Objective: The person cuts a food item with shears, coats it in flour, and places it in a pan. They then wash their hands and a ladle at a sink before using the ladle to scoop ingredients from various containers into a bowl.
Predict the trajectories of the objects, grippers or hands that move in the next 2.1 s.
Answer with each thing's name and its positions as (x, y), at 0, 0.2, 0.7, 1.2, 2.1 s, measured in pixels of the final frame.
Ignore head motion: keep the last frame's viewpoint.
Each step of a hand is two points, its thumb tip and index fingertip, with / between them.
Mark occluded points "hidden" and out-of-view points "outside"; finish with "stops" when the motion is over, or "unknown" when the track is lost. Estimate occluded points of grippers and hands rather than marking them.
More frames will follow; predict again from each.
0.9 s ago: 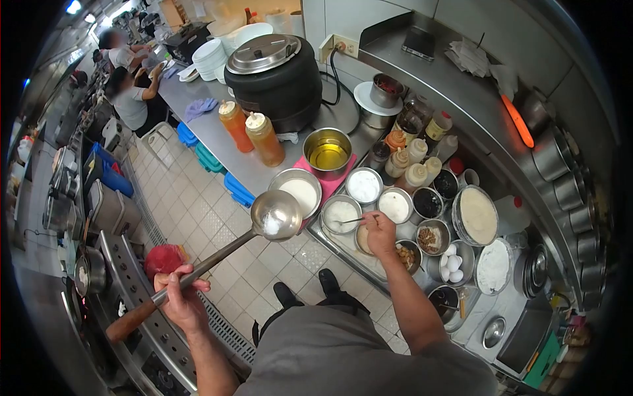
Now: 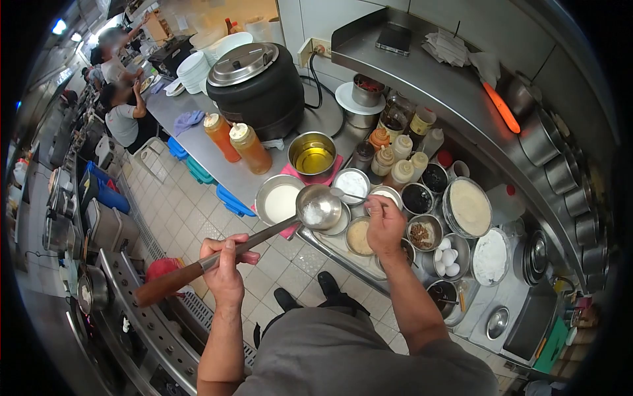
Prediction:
large steel ladle with wooden handle: (255, 240) (245, 241) (231, 241) (247, 238) (265, 236)
small metal spoon: (351, 196) (353, 206) (349, 219) (355, 205) (382, 221)
left hand: (225, 241)/(227, 247) (212, 247)/(214, 252) (192, 253)/(195, 257) (208, 245)/(211, 250) (225, 241)/(227, 246)
right hand: (371, 201)/(369, 199) (370, 207)/(369, 205) (377, 209)/(371, 211) (368, 204)/(366, 202) (396, 216)/(395, 216)

